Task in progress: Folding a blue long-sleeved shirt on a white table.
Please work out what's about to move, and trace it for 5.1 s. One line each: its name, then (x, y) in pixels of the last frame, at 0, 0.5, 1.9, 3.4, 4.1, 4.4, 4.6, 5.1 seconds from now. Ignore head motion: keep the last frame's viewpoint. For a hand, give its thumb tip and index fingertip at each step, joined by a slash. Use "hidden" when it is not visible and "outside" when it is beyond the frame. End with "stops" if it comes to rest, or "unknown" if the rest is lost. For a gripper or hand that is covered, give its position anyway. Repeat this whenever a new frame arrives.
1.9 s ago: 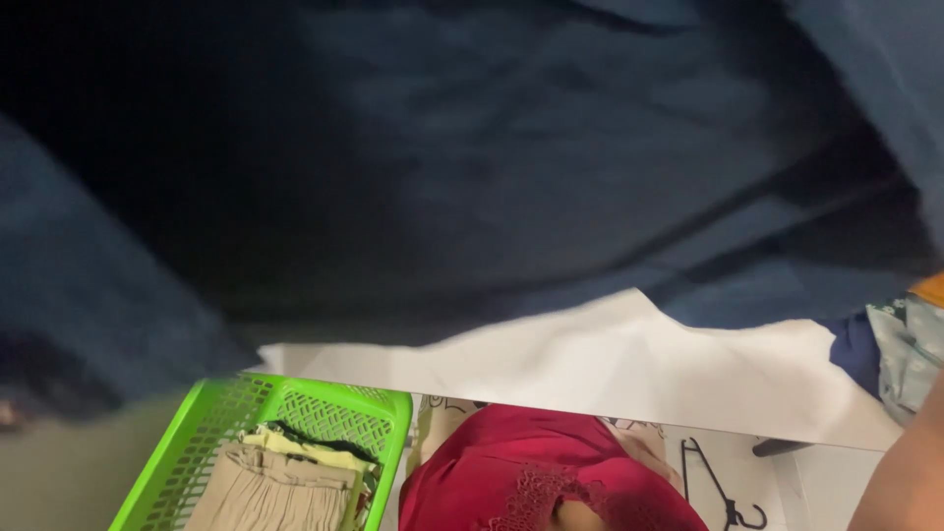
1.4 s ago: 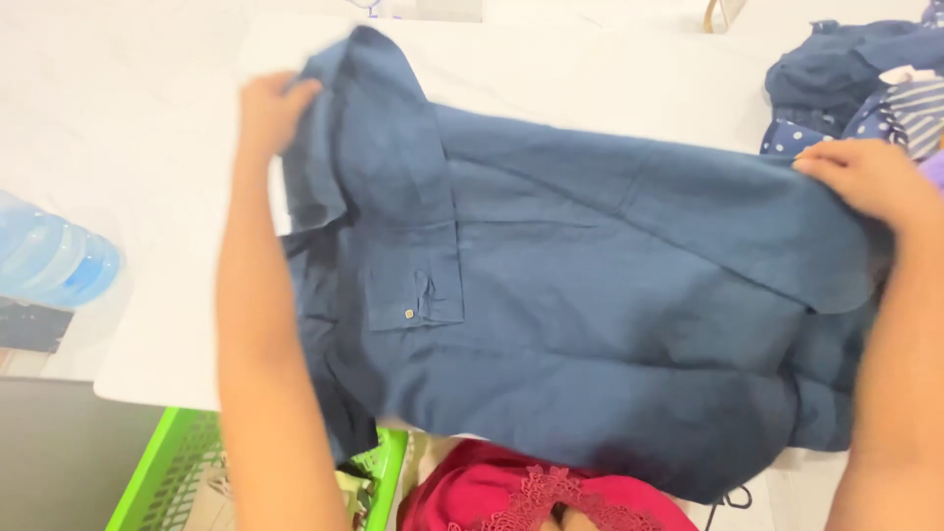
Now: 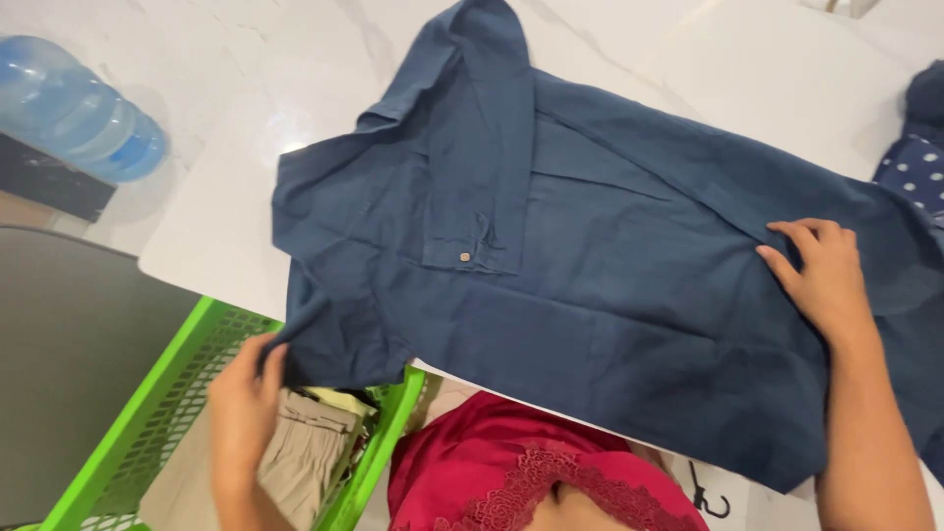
blue long-sleeved shirt: (590, 251) (576, 267) (583, 249) (584, 232) (590, 226) (580, 228) (579, 216) (593, 162)
left hand: (282, 354)/(282, 343) (211, 391)/(224, 399) (505, 104)/(529, 100) (364, 47)/(368, 36) (434, 69)/(436, 42) (387, 116)/(380, 84) (366, 188)/(359, 155) (382, 136)/(377, 101)
right hand: (764, 254)/(771, 228) (785, 245)/(780, 234) (873, 98)/(877, 101) (931, 90)/outside (748, 167)/(750, 139) (751, 181)/(759, 150) (731, 233)/(740, 194) (740, 200)/(750, 167)

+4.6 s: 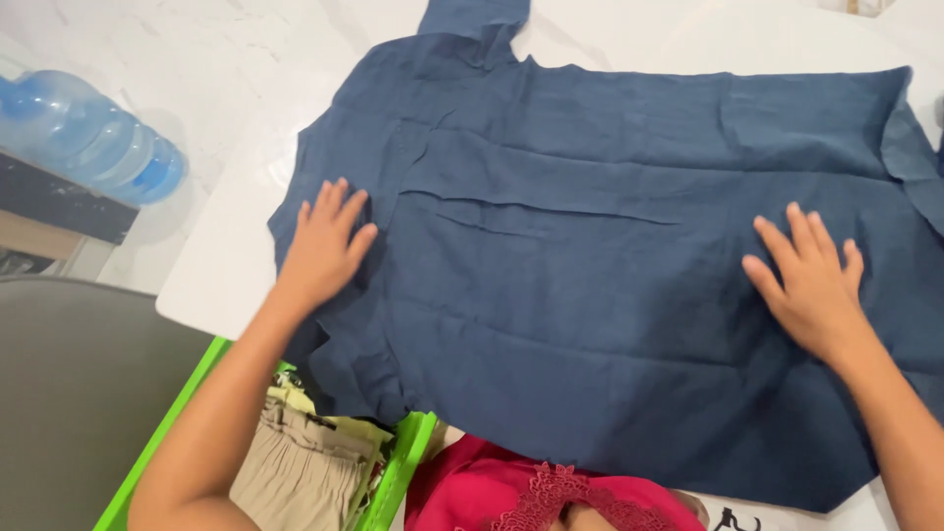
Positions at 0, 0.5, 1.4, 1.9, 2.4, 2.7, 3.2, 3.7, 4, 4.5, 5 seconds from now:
blue long-sleeved shirt: (590, 251) (605, 190) (597, 178) (578, 160) (570, 176) (597, 187) (586, 205) (584, 202) (583, 208) (542, 213) (556, 224)
left hand: (371, 227)/(363, 192) (385, 172)/(380, 135) (296, 394)/(303, 397) (242, 413)/(242, 419) (332, 305)/(312, 307) (282, 320)/(281, 316) (296, 362)/(282, 365) (264, 270)/(263, 258) (374, 184)/(363, 145) (355, 151)/(349, 125) (360, 140)/(361, 113)
right hand: (752, 266)/(761, 224) (762, 229)/(772, 193) (767, 208)/(778, 176) (830, 229)/(833, 207) (902, 345)/(922, 371) outside outside (913, 306)/(935, 281) (794, 268)/(813, 231) (798, 204)/(814, 176) (775, 224)/(789, 185)

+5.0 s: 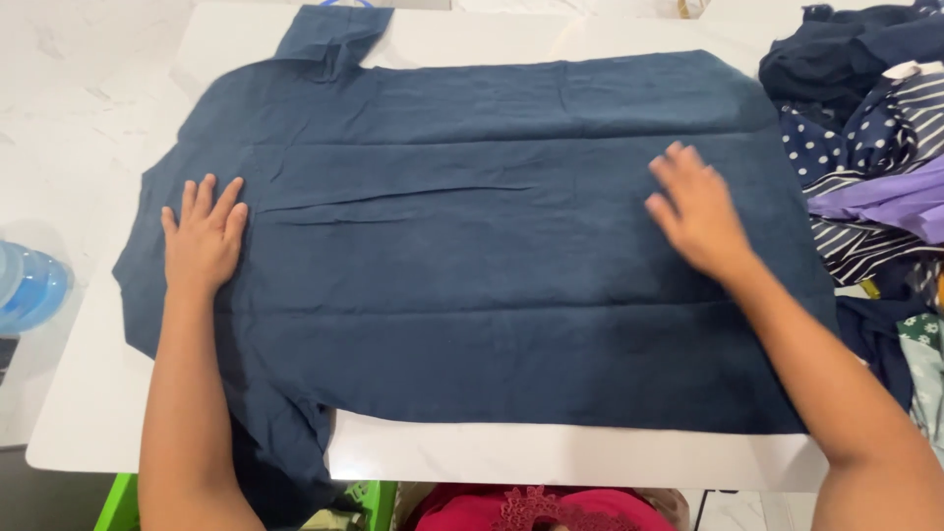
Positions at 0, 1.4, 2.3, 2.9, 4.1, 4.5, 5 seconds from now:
blue long-sleeved shirt: (472, 243) (477, 249) (435, 241) (485, 249) (474, 267) (480, 251) (447, 260)
left hand: (240, 209)/(237, 181) (160, 413)/(151, 399) (123, 443)/(118, 427) (173, 427)/(163, 435) (199, 391)/(186, 363) (250, 349)/(230, 311) (267, 330)/(244, 287)
right hand: (659, 199)/(661, 162) (583, 352)/(567, 309) (749, 376)/(764, 332) (720, 381)/(735, 335) (726, 373)/(742, 329) (725, 376)/(739, 332) (653, 370)/(657, 324)

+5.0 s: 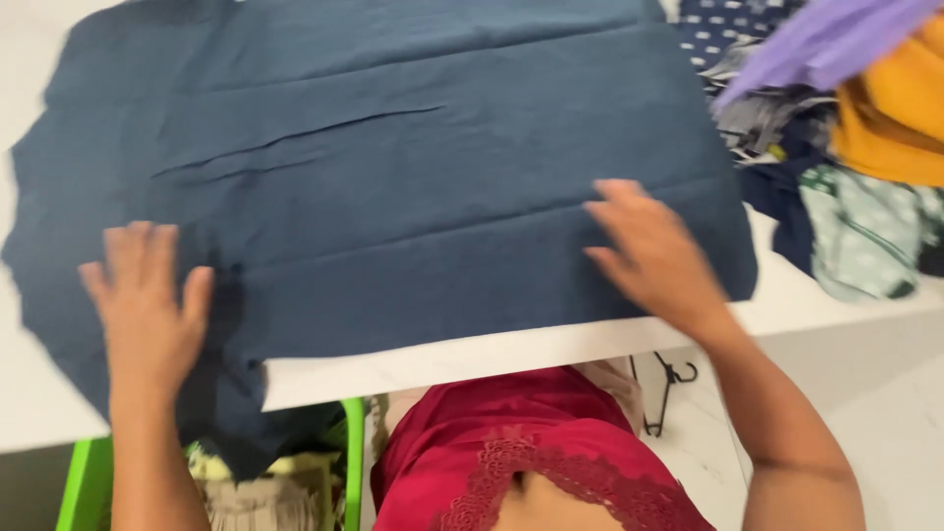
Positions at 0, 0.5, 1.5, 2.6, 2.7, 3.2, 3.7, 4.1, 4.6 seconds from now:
blue long-sleeved shirt: (376, 177) (391, 168) (411, 175) (397, 164) stops
left hand: (202, 276)/(167, 234) (264, 253)/(254, 208) (348, 172)/(345, 135) (345, 80)/(344, 53) (344, 79)/(343, 52) (343, 76)/(343, 50) (346, 77)/(346, 50) (345, 79)/(345, 51) (220, 82)/(212, 51)
right hand: (592, 255)/(589, 210) (589, 225)/(588, 180) (475, 157)/(468, 112) (390, 109)/(376, 75) (403, 99)/(390, 64) (601, 29)/(618, 4) (401, 79)/(384, 35) (454, 26)/outside outside

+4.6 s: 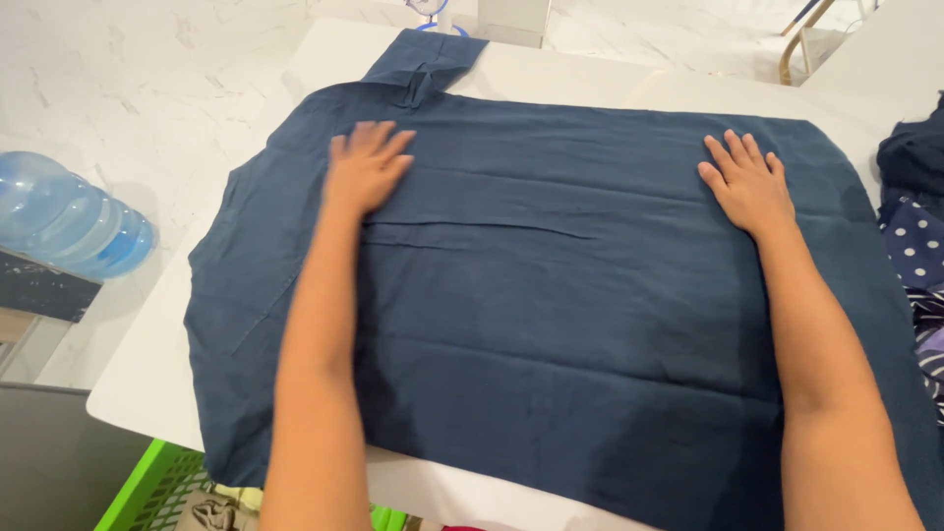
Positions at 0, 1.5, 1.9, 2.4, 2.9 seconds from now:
blue long-sleeved shirt: (538, 288) (538, 288) (538, 288) (538, 288) (555, 299)
left hand: (406, 161)/(409, 133) (318, 258)/(316, 220) (190, 356)/(183, 319) (201, 477)/(219, 481) (305, 486)/(278, 443)
right hand: (704, 165)/(709, 139) (811, 335)/(815, 293) outside (879, 516)/(875, 498) outside

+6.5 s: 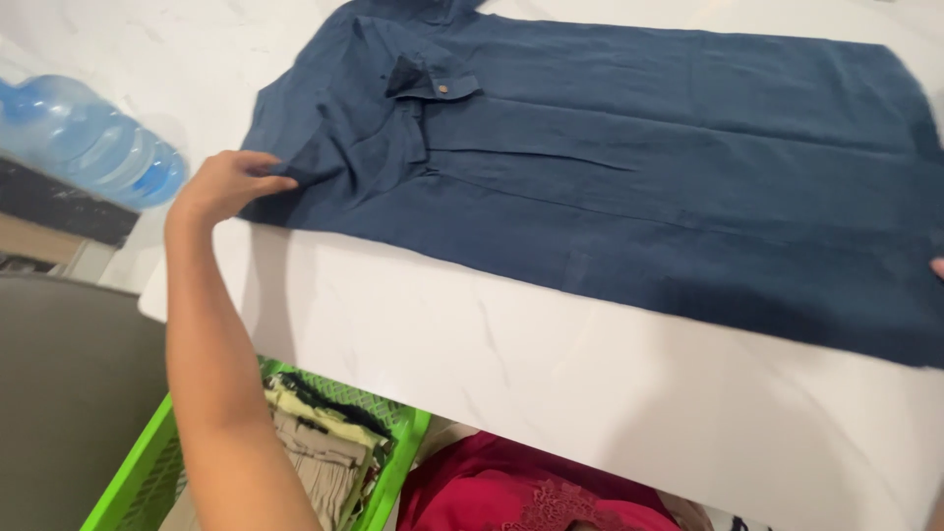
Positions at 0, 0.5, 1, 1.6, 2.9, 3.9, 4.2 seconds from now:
blue long-sleeved shirt: (583, 170) (573, 158) (567, 157) (565, 181) (607, 198) (601, 184) (594, 178)
left hand: (295, 183)/(279, 166) (272, 160)/(262, 157) (246, 166)/(234, 170) (217, 209)/(209, 207) (595, 211)/(592, 209) (587, 205)/(580, 208) (593, 204)/(597, 189)

